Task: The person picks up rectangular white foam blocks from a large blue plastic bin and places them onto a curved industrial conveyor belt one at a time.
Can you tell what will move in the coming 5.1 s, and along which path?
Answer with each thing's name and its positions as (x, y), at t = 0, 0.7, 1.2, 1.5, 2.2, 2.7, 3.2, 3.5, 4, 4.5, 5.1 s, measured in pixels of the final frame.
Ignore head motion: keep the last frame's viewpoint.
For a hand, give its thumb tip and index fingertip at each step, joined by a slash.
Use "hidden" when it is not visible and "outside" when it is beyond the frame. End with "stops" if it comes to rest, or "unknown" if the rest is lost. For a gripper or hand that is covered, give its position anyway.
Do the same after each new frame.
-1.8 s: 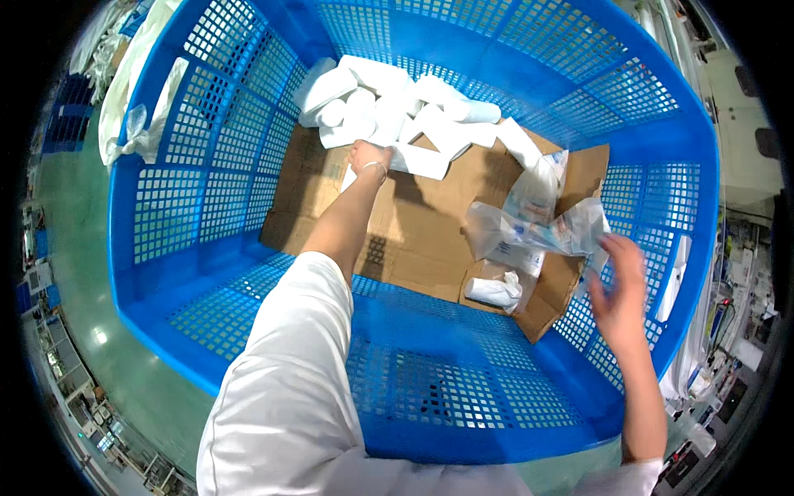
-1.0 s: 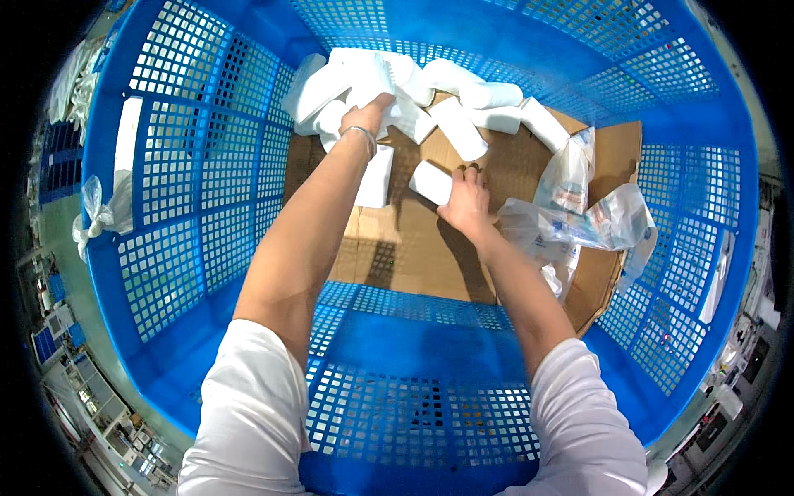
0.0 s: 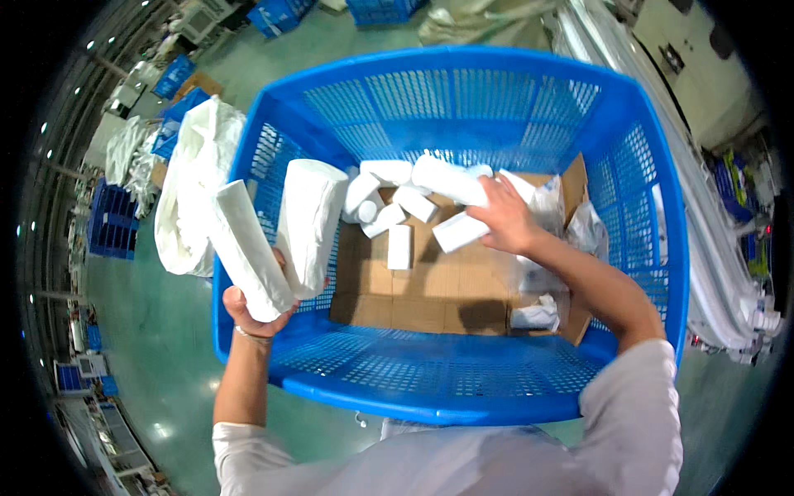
white foam block: (248, 252) (515, 374) (736, 360) (732, 316) (728, 297) (749, 266) (653, 199) (654, 205) (623, 208) (633, 201) (619, 205)
white foam block: (310, 227) (612, 324) (736, 366) (741, 317) (744, 278) (759, 255) (675, 180) (675, 189) (649, 190) (657, 185) (647, 183)
white foam block: (462, 231) (696, 389) (666, 433) (688, 392) (698, 354) (709, 329) (738, 274) (747, 277) (756, 294) (761, 298) (752, 303)
white foam block: (450, 181) hidden hidden hidden hidden hidden (766, 305) (772, 309) hidden hidden hidden
left hand: (238, 294)/(275, 248) (533, 471)/(611, 393) (727, 389)/(736, 387) (722, 347)/(740, 340) (720, 333)/(733, 301) (746, 305)/(750, 270) (687, 245)/(665, 203) (689, 247)/(667, 205) (670, 250)/(651, 207) (678, 252)/(658, 207) (677, 253)/(643, 202)
right hand: (485, 234)/(475, 214) (649, 465)/(675, 438) (662, 481)/(668, 459) (706, 431)/(702, 399) (741, 358)/(717, 337) (743, 338)/(724, 316) (740, 318)/(743, 301) (759, 317)/(751, 292) (760, 345)/(754, 322) (761, 340)/(759, 323) (757, 347)/(753, 325)

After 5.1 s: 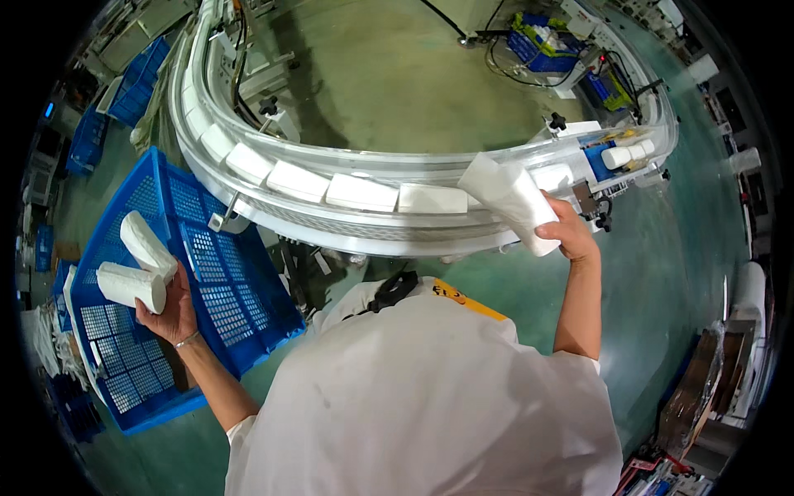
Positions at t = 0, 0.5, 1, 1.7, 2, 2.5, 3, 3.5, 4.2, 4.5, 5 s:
white foam block: (130, 286) (130, 284) (134, 278) (142, 284) (157, 277) (348, 229) (369, 204) (478, 217) hidden hidden hidden
white foam block: (148, 246) (148, 243) (152, 237) (168, 237) (191, 230) (398, 191) (527, 178) hidden hidden hidden hidden
white foam block: (480, 180) (480, 171) (512, 158) hidden hidden hidden hidden hidden hidden hidden hidden
white foam block: (524, 208) (525, 204) (555, 189) (544, 177) (546, 160) hidden hidden hidden hidden hidden hidden
left hand: (138, 301)/(146, 264) (140, 298)/(147, 262) (141, 295)/(148, 262) (156, 316)/(155, 269) (174, 317)/(174, 263) (357, 278)/(356, 228) (381, 235)/(383, 211) (443, 251)/(437, 234) (291, 352)/(289, 340) (197, 440)/(193, 424) (136, 338)/(133, 331)
right hand: (541, 233)/(523, 202) (544, 233)/(526, 197) (572, 214)/(556, 184) (556, 179)/(553, 176) (558, 169)/(554, 163) (509, 177)/(497, 153) (539, 167)/(542, 149) (505, 191)/(501, 169) (299, 266)/(283, 242) (214, 305)/(207, 266) (225, 308)/(204, 276)

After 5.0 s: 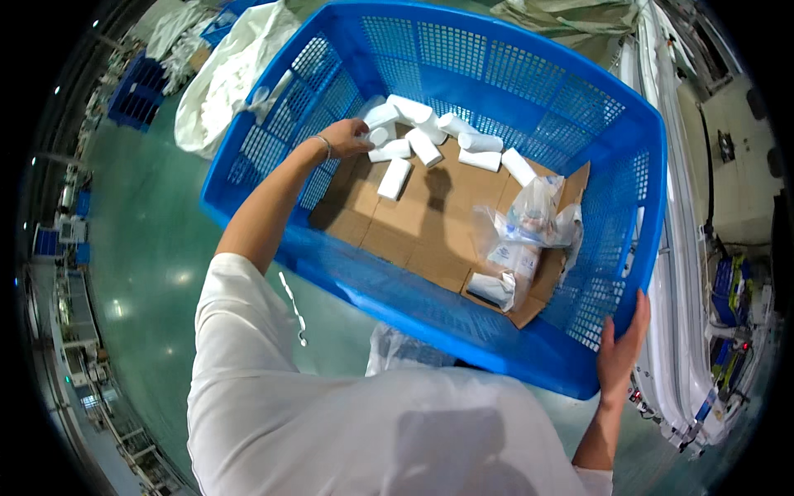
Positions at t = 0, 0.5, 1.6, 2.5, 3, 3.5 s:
white foam block: (378, 117) (384, 133) (482, 186) (418, 221) (433, 212) (442, 207)
white foam block: hidden hidden (387, 158) (453, 206) (447, 179) (463, 179)
white foam block: (395, 179) (395, 179) (395, 179) (395, 179) (395, 179) (418, 195)
white foam block: (390, 150) (390, 150) (390, 150) (390, 150) (401, 157) (411, 183)
left hand: (371, 147)/(365, 132) (382, 133)/(373, 122) (377, 168)/(374, 148) (421, 211)/(448, 193) (406, 171)/(388, 158) (420, 209)/(417, 197)
right hand: (617, 321)/(644, 291) (547, 236)/(565, 208) (471, 194)/(492, 191) (436, 228)/(442, 197) (444, 219)/(453, 187) (457, 221)/(468, 188)

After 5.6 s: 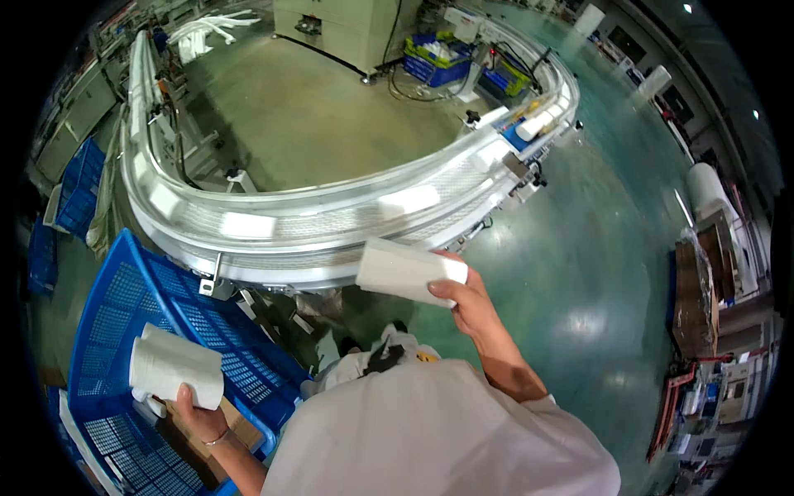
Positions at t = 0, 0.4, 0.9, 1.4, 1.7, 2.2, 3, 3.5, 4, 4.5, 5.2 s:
white foam block: (411, 273) (422, 207) (445, 196) (425, 193) (424, 202) (422, 205) (413, 206) (415, 205) (473, 159) (412, 184) hidden
white foam block: (176, 373) (138, 373) (154, 378) (156, 374) (157, 361) (159, 354) (165, 341) (168, 340) (154, 353) (160, 347) (432, 237)
white foam block: (181, 346) (149, 350) (168, 353) (171, 345) (175, 333) (179, 327) (185, 306) (187, 307) (168, 332) (174, 327) (362, 233)
left hand: (179, 389)/(176, 366) (141, 384)/(136, 367) (154, 390)/(151, 368) (159, 385)/(150, 354) (163, 375)/(154, 343) (165, 370)/(160, 337) (173, 353)/(170, 323) (173, 355)/(170, 325) (156, 375)/(151, 339) (162, 369)/(159, 337) (434, 271)/(421, 242)
right hand: (433, 286)/(432, 257) (446, 218)/(440, 191) (468, 207)/(461, 184) (453, 201)/(441, 180) (449, 209)/(438, 188) (447, 210)/(437, 190) (440, 207)/(425, 192) (442, 203)/(426, 187) (491, 169)/(487, 154) (433, 171)/(427, 175) (416, 205)/(393, 197)

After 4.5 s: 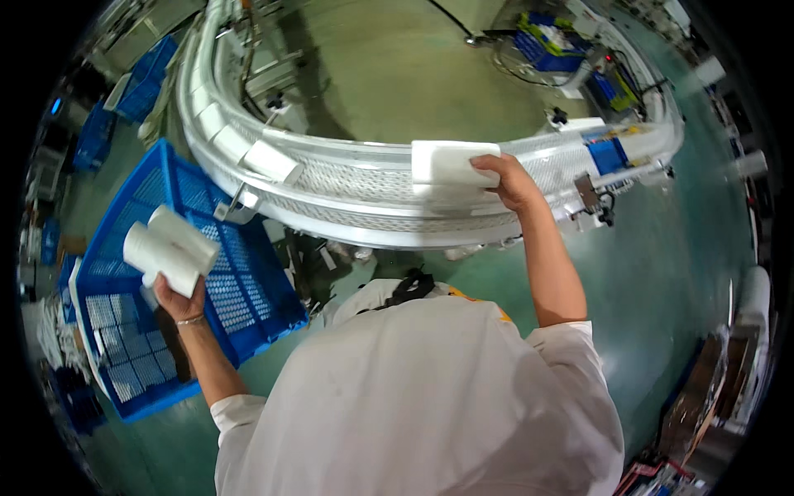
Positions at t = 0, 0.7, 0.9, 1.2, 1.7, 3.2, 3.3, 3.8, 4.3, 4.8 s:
white foam block: (160, 259) (426, 243) (417, 218) (394, 205) (482, 172) hidden hidden hidden hidden hidden
white foam block: (184, 238) (398, 203) (477, 197) hidden hidden hidden hidden hidden hidden hidden
pair of white foam blocks: hidden hidden hidden hidden (160, 308) (205, 246) (205, 252) (220, 273) (200, 313) (202, 316)
left hand: (158, 279)/(165, 247) (426, 279)/(433, 237) (424, 245)/(426, 213) (413, 207)/(408, 194) (330, 293)/(333, 275) (196, 256)/(192, 252) (203, 263)/(196, 257) (217, 287)/(218, 272) (181, 336)/(191, 316) (170, 261)/(158, 259)
right hand: (481, 160)/(476, 160) (438, 197)/(417, 179) (497, 186)/(490, 157) (482, 181)/(485, 151) (499, 165)/(496, 149) (221, 312)/(214, 296) (221, 311)/(214, 295) (210, 306)/(200, 288) (172, 320)/(178, 285) (166, 315)/(174, 287)

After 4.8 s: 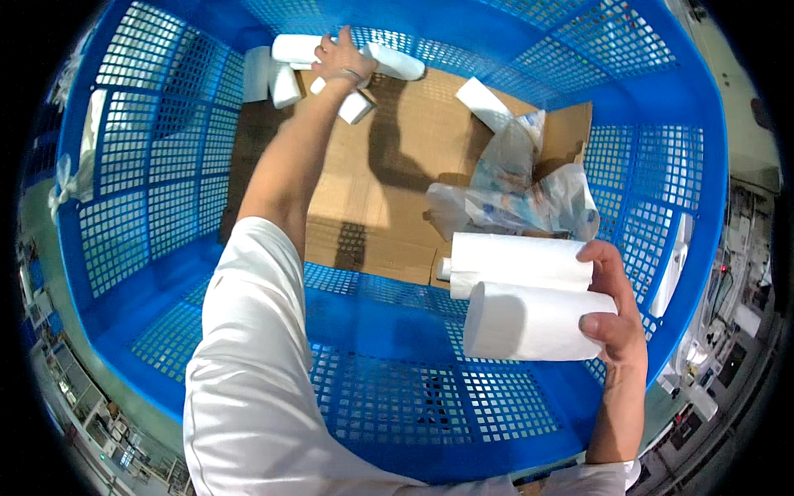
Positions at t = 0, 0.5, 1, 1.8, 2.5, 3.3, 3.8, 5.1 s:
pair of white foam blocks: (531, 296) (534, 288) (611, 288) (646, 405) (669, 360) (682, 361) (680, 352) (676, 361)
pair of white foam blocks: (377, 63) (377, 59) (368, 22) (706, 396) (713, 332) (703, 286) (699, 309) (714, 322)
left hand: (376, 56)/(350, 31) (393, 75)/(375, 53) (321, 24)/(332, 18) (705, 422)/(712, 369) (690, 389)/(698, 316) (674, 356)/(662, 255) (664, 378)/(662, 283) (687, 388)/(698, 304)
right hand: (587, 329)/(585, 251) (595, 324)/(598, 247) (682, 363)/(694, 266) (648, 445)/(659, 423) (680, 396)/(685, 373) (693, 389)/(698, 369) (690, 382)/(694, 362) (692, 390)/(695, 368)

